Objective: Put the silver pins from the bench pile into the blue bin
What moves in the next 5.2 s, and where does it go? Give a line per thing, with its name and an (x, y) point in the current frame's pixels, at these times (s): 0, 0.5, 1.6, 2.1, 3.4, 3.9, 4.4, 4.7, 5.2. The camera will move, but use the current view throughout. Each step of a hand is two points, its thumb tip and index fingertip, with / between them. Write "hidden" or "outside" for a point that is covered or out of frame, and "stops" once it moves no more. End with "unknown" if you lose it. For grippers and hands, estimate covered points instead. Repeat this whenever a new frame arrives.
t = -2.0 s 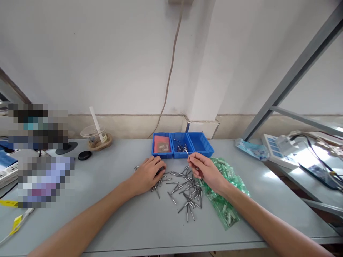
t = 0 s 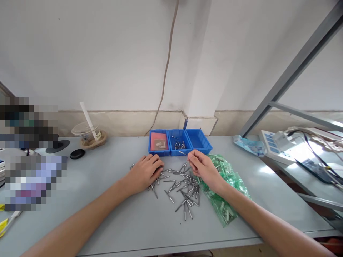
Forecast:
silver metal pin: (183, 153) (188, 150) (182, 163) (185, 160) (182, 161) (188, 159) (190, 151) stops
right hand: (189, 153)/(190, 163) (190, 148)/(189, 155) (183, 163)/(185, 166) (185, 160)/(185, 159) (187, 154)/(184, 159) (188, 153)/(189, 162) (191, 152)/(186, 152) (189, 152)/(189, 156) (187, 155)/(191, 159)

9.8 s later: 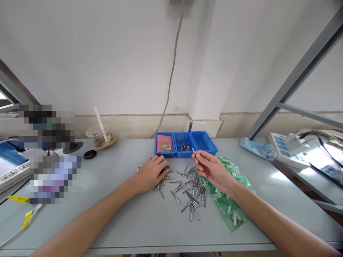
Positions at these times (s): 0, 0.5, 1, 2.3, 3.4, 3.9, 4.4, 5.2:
left hand: (168, 170)/(169, 169) (167, 170)/(169, 169) (167, 170)/(169, 170) (168, 169)/(168, 171) (173, 179)/(172, 173) (168, 170)/(164, 165) (161, 162)/(162, 165) (174, 178)/(168, 173)

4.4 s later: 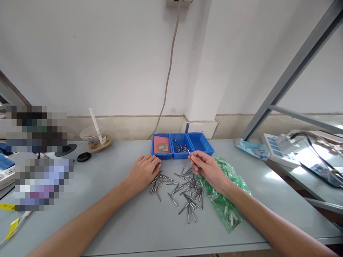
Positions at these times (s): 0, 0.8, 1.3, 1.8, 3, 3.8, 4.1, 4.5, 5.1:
left hand: (158, 164)/(159, 166) (171, 179)/(165, 175) (169, 176)/(165, 174) (169, 176)/(163, 177) stops
right hand: (192, 156)/(190, 159) (191, 158)/(192, 160) (195, 154)/(193, 158) (192, 155)/(197, 158) (191, 158)/(197, 161) (194, 153)/(194, 159) (192, 153)/(191, 158) (195, 151)/(196, 160) (195, 152)/(194, 159)

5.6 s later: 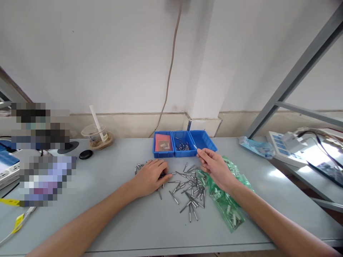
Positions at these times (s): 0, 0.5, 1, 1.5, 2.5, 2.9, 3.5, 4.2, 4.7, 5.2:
silver metal pin: (196, 148) (195, 147) (194, 148) (193, 148) (183, 170) (187, 170) (187, 169) (183, 169) stops
right hand: (199, 148)/(202, 160) (198, 150)/(196, 155) (196, 149)/(195, 155) (197, 148)/(193, 149) (188, 168)/(189, 172) (189, 162)/(190, 165) (190, 163)/(189, 165) (189, 165)/(187, 169) (188, 165)/(188, 169) (190, 163)/(187, 166)

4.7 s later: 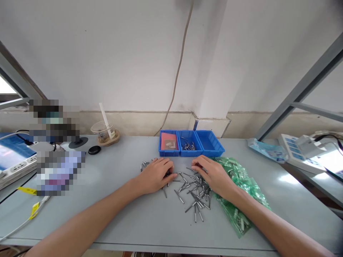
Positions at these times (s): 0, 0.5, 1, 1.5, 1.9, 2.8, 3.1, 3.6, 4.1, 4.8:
silver metal pin: (189, 169) (189, 169) (190, 169) (190, 168) (190, 168) (188, 167) (189, 165) (188, 166) (188, 166) (192, 162)
right hand: (195, 165)/(194, 169) (196, 163)/(194, 166) (198, 162)/(195, 166) (196, 164)/(195, 167) (195, 165)/(195, 169) (195, 166)/(189, 166) (197, 163)/(190, 162) (195, 163)/(190, 163) (195, 163)/(190, 162) (197, 159)/(193, 160)

